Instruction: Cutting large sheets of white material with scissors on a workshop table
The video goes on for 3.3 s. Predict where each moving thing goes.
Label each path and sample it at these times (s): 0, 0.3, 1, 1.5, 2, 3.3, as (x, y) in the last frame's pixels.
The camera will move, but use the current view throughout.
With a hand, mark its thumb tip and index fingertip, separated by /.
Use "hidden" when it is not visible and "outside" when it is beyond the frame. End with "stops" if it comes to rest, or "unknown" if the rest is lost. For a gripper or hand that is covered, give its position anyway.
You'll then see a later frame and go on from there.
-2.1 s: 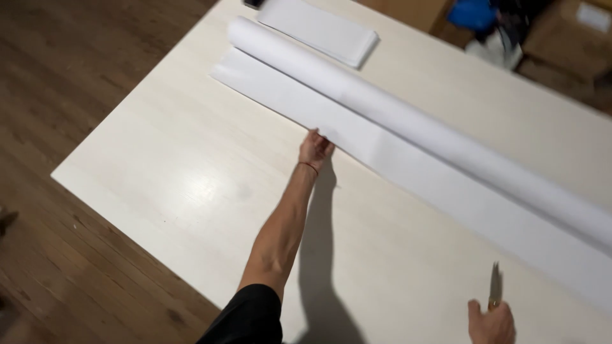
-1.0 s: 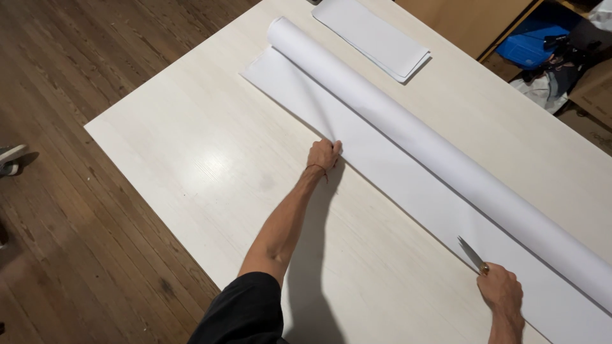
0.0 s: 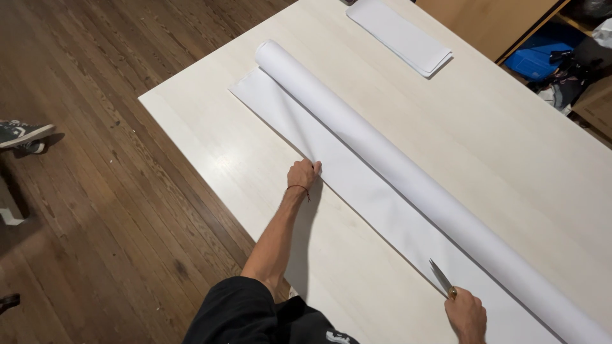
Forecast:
roll of white sheet material: (406, 201) (387, 204) (353, 214) (346, 214) (344, 213) (420, 235)
gold-handled scissors: (448, 289) (434, 301) (415, 330) (405, 334) (401, 340) outside
left hand: (317, 161)/(309, 175) (304, 170)/(295, 184) (277, 191)/(267, 206) (274, 191)/(260, 207) (266, 191)/(254, 195) (447, 259)/(456, 233)
right hand: (458, 305)/(452, 309) (442, 314)/(436, 320) (423, 343)/outside outside outside outside

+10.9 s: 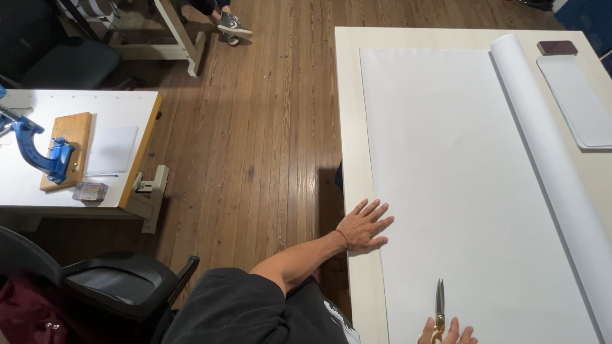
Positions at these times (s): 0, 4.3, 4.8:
left hand: (389, 241)/(395, 217) (368, 318)/(384, 289) outside/(420, 337)

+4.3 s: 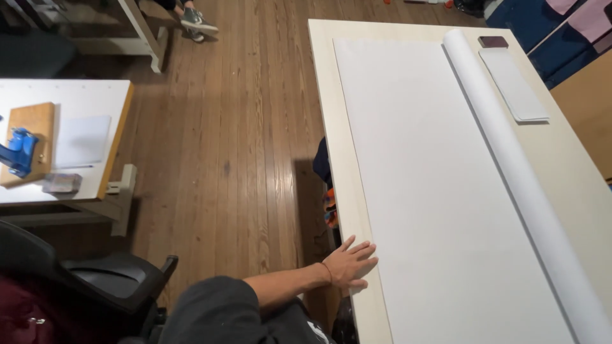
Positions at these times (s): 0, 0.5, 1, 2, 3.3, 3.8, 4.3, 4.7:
left hand: (368, 289)/(378, 262) (415, 321)/(418, 294) outside outside outside outside outside outside

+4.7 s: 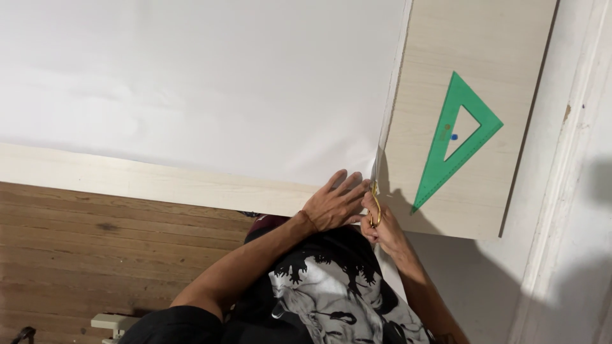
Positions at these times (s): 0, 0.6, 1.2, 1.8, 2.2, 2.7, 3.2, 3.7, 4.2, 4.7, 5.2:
gold-handled scissors: (375, 187) (375, 181) (377, 168) (376, 160) (377, 152) (381, 144) (381, 146) (381, 143) (381, 139) stops
left hand: (367, 220)/(369, 193) (365, 223)/(371, 195) (365, 223)/(371, 194) (367, 224)/(370, 196) (367, 223)/(373, 196) (366, 224)/(374, 196) (357, 221)/(381, 188) (356, 220)/(381, 187) (355, 219)/(379, 186) (353, 210)/(377, 187) (350, 202)/(376, 186)
right hand: (371, 192)/(360, 223) (367, 176)/(370, 225) (370, 167)/(373, 211) (370, 167)/(359, 186) (370, 156)/(361, 169) (374, 148)/(365, 163) (375, 147)/(370, 168) (375, 145)/(371, 166) (375, 141)/(372, 161) (369, 148)/(365, 165) (368, 151)/(367, 169)

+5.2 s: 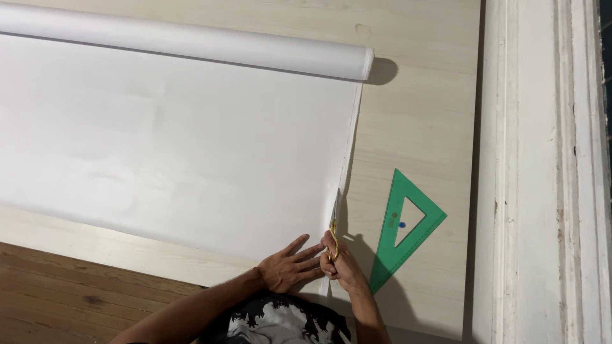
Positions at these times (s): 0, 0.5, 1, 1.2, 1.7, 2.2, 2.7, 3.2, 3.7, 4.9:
gold-handled scissors: (334, 226) (336, 228) (334, 219) (334, 218) (337, 216) (337, 212) (340, 202) stops
left hand: (308, 285)/(332, 270) (308, 288)/(331, 270) (309, 288)/(327, 269) (309, 293)/(328, 270) (310, 297)/(328, 270) (310, 301)/(329, 270) (309, 305)/(330, 271) stops
right hand: (325, 235)/(325, 253) (331, 229)/(330, 254) (330, 221)/(325, 238) (330, 221)/(324, 238) (332, 221)/(326, 235) (331, 217)/(326, 232) (336, 205)/(329, 223) (330, 199)/(328, 218) stops

